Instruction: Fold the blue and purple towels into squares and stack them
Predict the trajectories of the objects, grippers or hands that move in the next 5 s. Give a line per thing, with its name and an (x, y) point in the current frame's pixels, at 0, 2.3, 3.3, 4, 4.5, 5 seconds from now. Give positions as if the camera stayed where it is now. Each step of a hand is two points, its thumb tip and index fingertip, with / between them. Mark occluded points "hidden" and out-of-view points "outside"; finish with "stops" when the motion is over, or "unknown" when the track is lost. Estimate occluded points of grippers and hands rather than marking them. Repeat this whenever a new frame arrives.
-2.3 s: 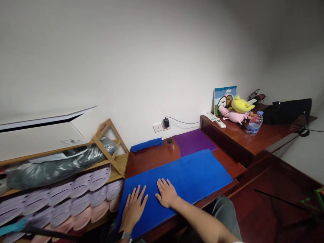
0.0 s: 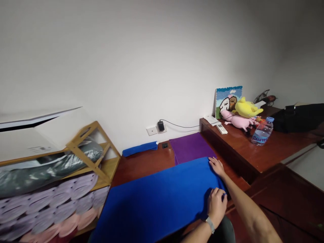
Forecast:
blue towel: (162, 198) (108, 223) (142, 211) (143, 207) (146, 208) (145, 215)
left hand: (223, 196)/(227, 196) (55, 231)/(60, 223) unknown
right hand: (209, 161)/(207, 158) (146, 173)/(151, 168) (164, 161)/(164, 158) (159, 197)/(157, 184) (161, 201)/(166, 186) (162, 180)/(166, 170)

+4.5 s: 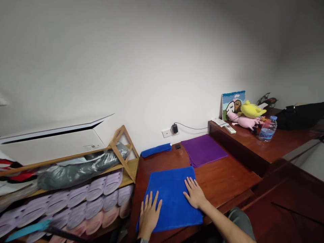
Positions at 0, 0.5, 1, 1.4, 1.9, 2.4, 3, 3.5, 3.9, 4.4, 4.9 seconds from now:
left hand: (159, 202)/(157, 191) (161, 213)/(156, 201) (171, 190)/(168, 181) (164, 183)/(161, 176) (166, 180)/(165, 173) (164, 184)/(162, 177) (157, 185)/(155, 178) (175, 182)/(174, 175) (173, 183)/(172, 175) (176, 179)/(175, 173) (157, 189)/(155, 181)
right hand: (183, 192)/(184, 180) (182, 174)/(182, 167) (183, 176)/(184, 168) (183, 176)/(184, 168) (182, 176)/(184, 167) (183, 176)/(184, 168) (184, 175)/(185, 168) (184, 176)/(184, 167) (183, 176)/(184, 167) (183, 176)/(185, 167) (184, 179)/(186, 170)

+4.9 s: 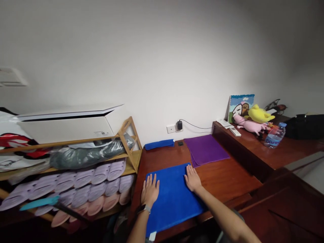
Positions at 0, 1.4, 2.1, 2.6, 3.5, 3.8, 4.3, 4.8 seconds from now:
left hand: (157, 181)/(156, 174) (181, 199)/(180, 188) (151, 214)/(149, 202) (170, 197)/(168, 187) (156, 199)/(153, 190) (180, 171)/(178, 165) (152, 177)/(150, 171) (173, 175)/(172, 168)
right hand: (185, 175)/(187, 167) (186, 195)/(188, 184) (190, 195)/(191, 183) (190, 194)/(191, 183) (182, 171)/(184, 164) (183, 170)/(184, 164) (183, 171)/(184, 164) (185, 177)/(186, 169)

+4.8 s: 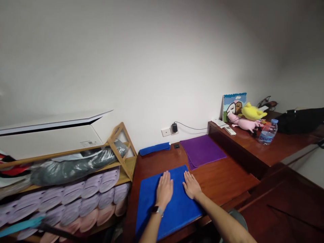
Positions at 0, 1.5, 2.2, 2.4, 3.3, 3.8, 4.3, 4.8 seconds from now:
left hand: (170, 181)/(169, 174) (158, 211)/(156, 200) (172, 208)/(170, 194) (192, 208)/(190, 192) (149, 222)/(142, 212) (180, 192)/(177, 183) (149, 202)/(144, 194) (169, 187)/(166, 177)
right hand: (183, 182)/(184, 174) (185, 195)/(186, 183) (187, 204)/(187, 191) (188, 205)/(186, 192) (184, 188)/(185, 178) (184, 189)/(185, 179) (183, 184)/(184, 175) (182, 180)/(183, 172)

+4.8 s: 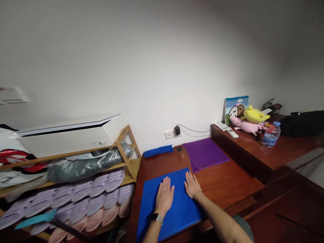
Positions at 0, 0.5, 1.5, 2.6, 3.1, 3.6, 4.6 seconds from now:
blue towel: (171, 202) (171, 202) (171, 202) (171, 202) (169, 204) (172, 199) (199, 132)
left hand: (172, 188)/(169, 179) (152, 192)/(148, 185) (179, 180)/(177, 174) (143, 224)/(141, 210) unknown
right hand: (185, 182)/(186, 174) (185, 182)/(186, 174) (183, 178)/(184, 171) (188, 202)/(186, 191) (202, 225)/(194, 219) (212, 194)/(204, 189) (221, 122)/(219, 121)

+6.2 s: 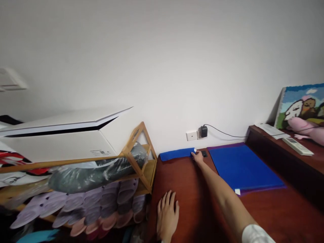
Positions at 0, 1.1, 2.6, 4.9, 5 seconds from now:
blue towel: (177, 154) outside outside outside (224, 241)
left hand: (174, 202)/(175, 192) outside (136, 171)/(137, 165) unknown
right hand: (191, 152)/(193, 152) outside outside (292, 239)/(282, 219) (291, 239)/(280, 219)

